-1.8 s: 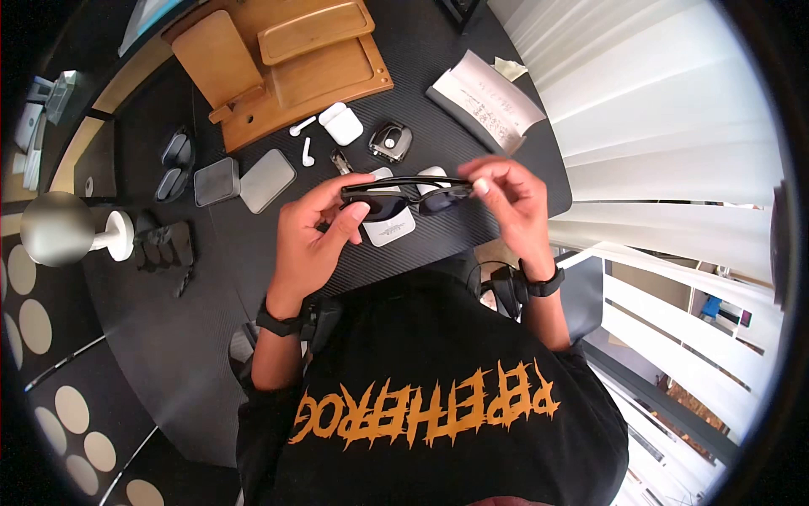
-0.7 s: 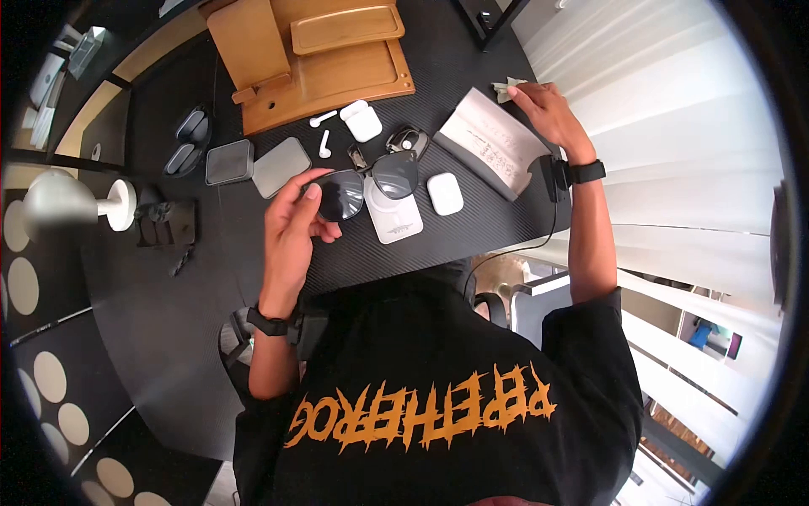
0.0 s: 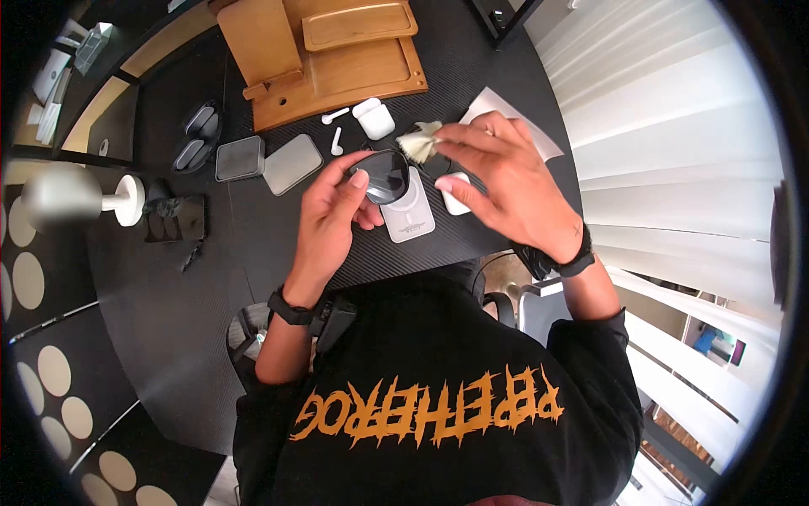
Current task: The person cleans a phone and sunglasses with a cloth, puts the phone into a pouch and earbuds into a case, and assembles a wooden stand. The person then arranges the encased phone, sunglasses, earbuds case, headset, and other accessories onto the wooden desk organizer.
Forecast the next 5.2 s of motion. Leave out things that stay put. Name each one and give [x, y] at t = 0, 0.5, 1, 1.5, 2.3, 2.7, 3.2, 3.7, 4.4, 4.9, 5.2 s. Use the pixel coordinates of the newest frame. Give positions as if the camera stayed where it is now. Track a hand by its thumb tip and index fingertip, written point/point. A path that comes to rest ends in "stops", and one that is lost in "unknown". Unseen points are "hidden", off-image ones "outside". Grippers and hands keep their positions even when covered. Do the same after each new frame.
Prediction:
black sunglasses: [404, 167] [396, 177] [406, 160] [426, 182] [444, 190] [442, 196] [493, 156] [501, 145] stops
pale yellow cleaning cloth: [420, 142] [409, 172] [432, 142] [444, 149] [478, 102] [529, 101] stops
gray folding glasses case: [509, 126] [509, 126] [509, 126] [509, 126] [509, 126] [509, 126] [509, 126] [509, 126] [509, 126] [495, 142] [494, 145]
left hand: [364, 173]/[375, 159] [359, 173]/[373, 159] [372, 195]/[383, 171] [377, 218]/[407, 198] [391, 217]/[413, 199] [395, 215]/[407, 195] [397, 215]/[394, 170] [347, 221]/[344, 188] [315, 217]/[309, 191] [307, 215]/[302, 190] [307, 214]/[302, 190]
right hand: [445, 191]/[448, 148] [427, 228]/[429, 185] [450, 181]/[455, 150] [475, 156]/[469, 147] [518, 110]/[506, 112] [525, 114]/[540, 87] [522, 171]/[522, 154] [525, 159]/[532, 153] [489, 187]/[518, 139] [498, 184]/[510, 150] [498, 182]/[515, 147]

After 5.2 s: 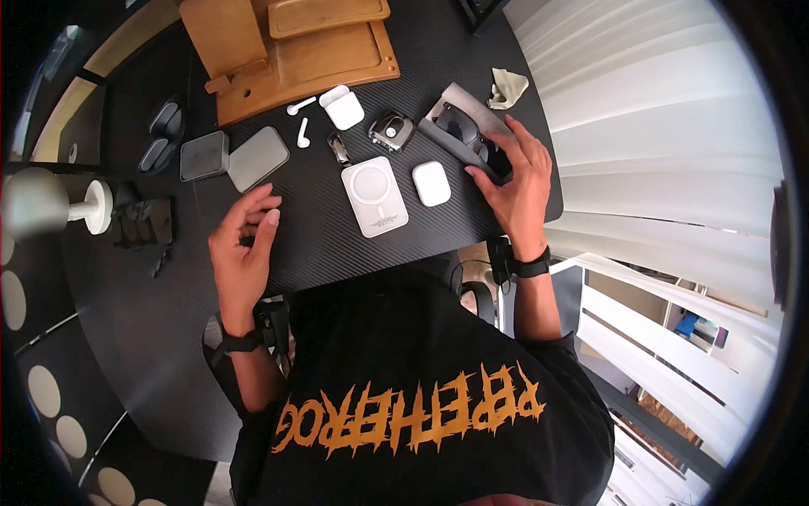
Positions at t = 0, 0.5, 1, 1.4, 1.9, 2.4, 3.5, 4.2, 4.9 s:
gray folding glasses case: [473, 135] [472, 144] [488, 122] [380, 37] [310, 13] [312, 5] [315, 21] stops
black smartphone: [143, 223] [143, 223] [143, 223] [143, 223] [143, 223] [143, 223] [151, 219] [163, 260] [171, 256]
black leather snap pouch: [134, 206] [134, 206] [134, 206] [134, 206] [134, 206] [134, 206] [137, 204] [180, 236] [207, 223]
left hand: [273, 213]/[268, 186] [271, 215]/[263, 188] [251, 218]/[242, 192] [235, 217]/[225, 201] [233, 218]/[225, 203] [234, 219]/[229, 204] [150, 217]/[115, 232] [166, 262]/[153, 255] [173, 266]/[168, 246]
right hand: [474, 171]/[493, 135] [479, 174]/[505, 138] [496, 163]/[527, 125] [424, 68]/[440, 6] [347, 24]/outside [349, 14]/outside [502, 142]/[515, 120] [500, 138]/[511, 117] [467, 153]/[467, 124]

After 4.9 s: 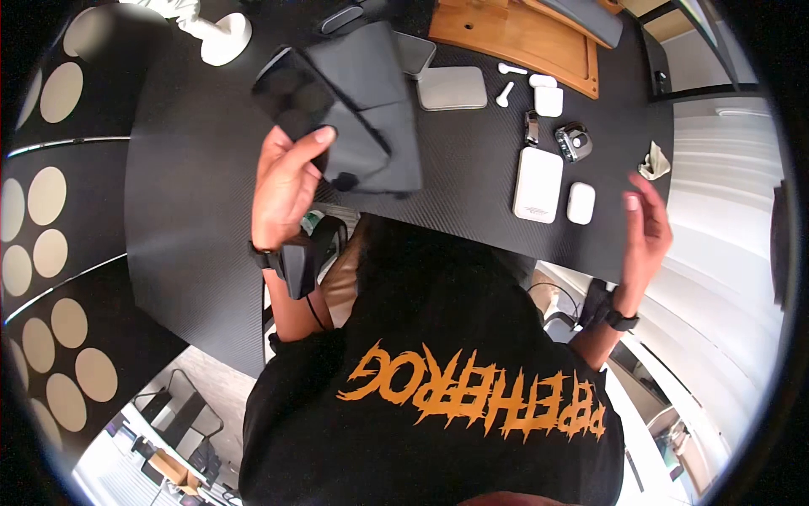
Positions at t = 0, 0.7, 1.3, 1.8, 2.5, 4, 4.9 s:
black smartphone: [319, 118] [477, 166] [503, 180] [489, 169] [463, 150] [573, 185] [537, 120]
black leather snap pouch: [369, 111] [532, 175] [555, 185] [560, 174] [534, 160] [514, 123] [548, 151]
left hand: [319, 129]/[321, 106] [483, 194]/[501, 152] [517, 215]/[525, 170] [506, 196]/[506, 157] [485, 172]/[479, 121] [570, 241]/[566, 159] [529, 176]/[526, 116]
right hand: [630, 198]/[638, 176] [564, 187]/[570, 158] [553, 188]/[578, 152] [592, 200]/[594, 165] [583, 190]/[579, 168] [573, 176]/[565, 171] [569, 192]/[564, 181]

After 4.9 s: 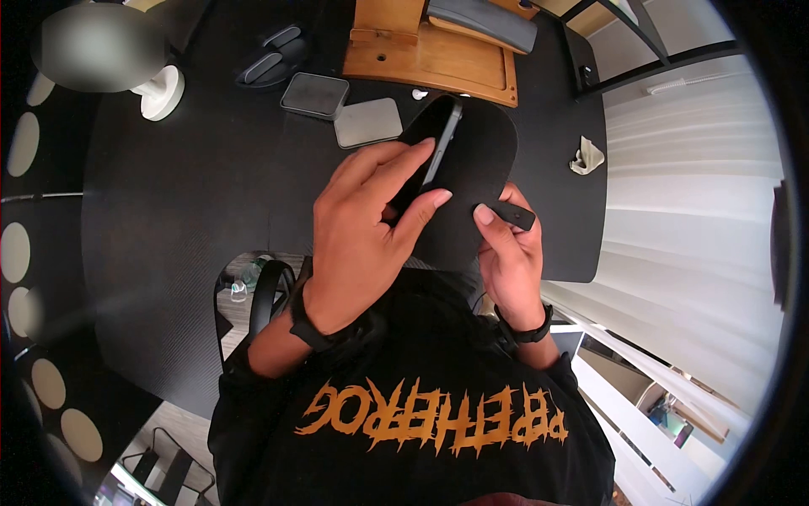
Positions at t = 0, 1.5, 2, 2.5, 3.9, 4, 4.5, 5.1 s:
black leather snap pouch: [458, 171] [503, 227] [484, 272] [487, 283] [494, 286] [494, 285] [452, 202] outside
left hand: [437, 200]/[425, 143] [463, 234]/[455, 171] [454, 279]/[446, 215] [466, 302]/[475, 249] [464, 293]/[467, 237] [461, 297]/[469, 250] [413, 239]/[430, 206] [357, 1]/outside
right hand: [481, 208]/[475, 198] [506, 282]/[523, 248] [477, 323]/[498, 295] [480, 312]/[499, 296] [473, 301]/[488, 280] [477, 300]/[490, 285] [505, 302]/[515, 272] [528, 305]/[526, 292]

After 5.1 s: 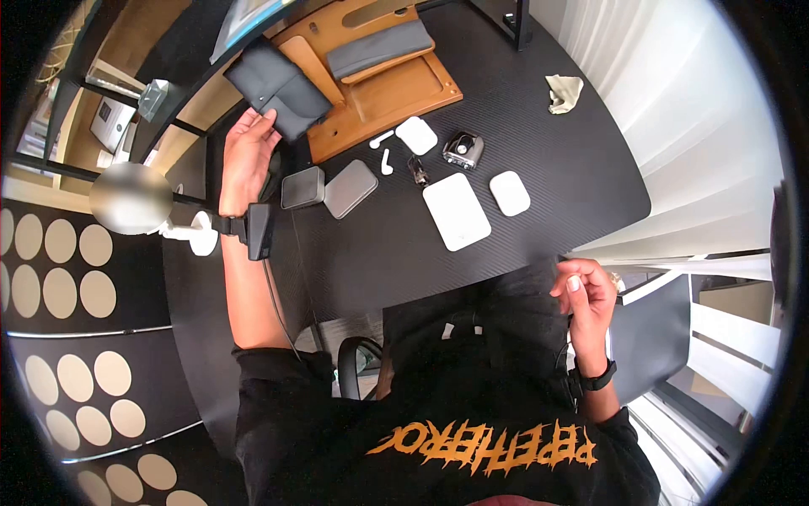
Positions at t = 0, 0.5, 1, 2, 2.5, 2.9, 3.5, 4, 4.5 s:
black leather snap pouch: [278, 89] [293, 71] [290, 75] [296, 82] stops
metal tin base with dark lining: [303, 188] [303, 188] [303, 188] [303, 188] [303, 188] [305, 204] [383, 229] [394, 238] [394, 238]
silver tin lid: [350, 188] [350, 188] [350, 188] [350, 188] [350, 188] [350, 188] [350, 188] [352, 188] [359, 214]
left hand: [272, 110]/[271, 105] [288, 92]/[285, 85] [287, 103]/[267, 92] [264, 135]/[245, 124] [289, 211]/[287, 168] [296, 234]/[281, 204] [373, 263]/[352, 224] [353, 211]/[334, 182] [356, 240]/[334, 198]
right hand: [568, 277]/[561, 265] [580, 274]/[572, 265] [570, 276]/[563, 268] [556, 273]/[550, 267] [532, 271]/[528, 264] stops

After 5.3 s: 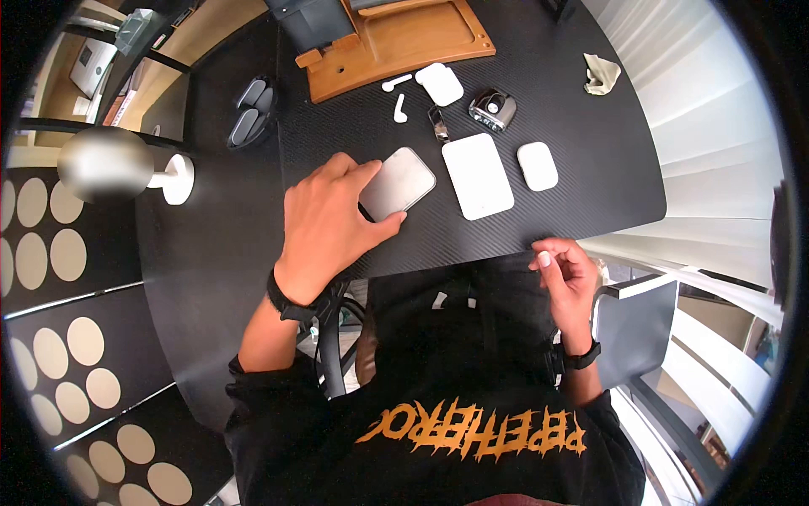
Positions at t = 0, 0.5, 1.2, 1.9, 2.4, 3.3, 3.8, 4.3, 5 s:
silver tin lid: [396, 185] [391, 190] [367, 202] stops
white magnetic power bank: [478, 176] [478, 176] [480, 170] [396, 32] [370, 40] stops
small black and silver earpiece: [439, 124] [439, 124] [439, 124] [439, 124] [439, 124] [439, 124] [439, 124] [457, 127] [480, 124]
left hand: [392, 217]/[377, 169] [393, 226]/[369, 178] [376, 231]/[342, 186] stops
right hand: [539, 255]/[536, 245] [491, 244]/[517, 208] [483, 209]/[514, 166] [385, 54]/[428, 29] [381, 98]/[395, 51] [349, 196]/[337, 131] [448, 153]/[427, 101] [469, 149]/[435, 111] [498, 142]/[458, 111]

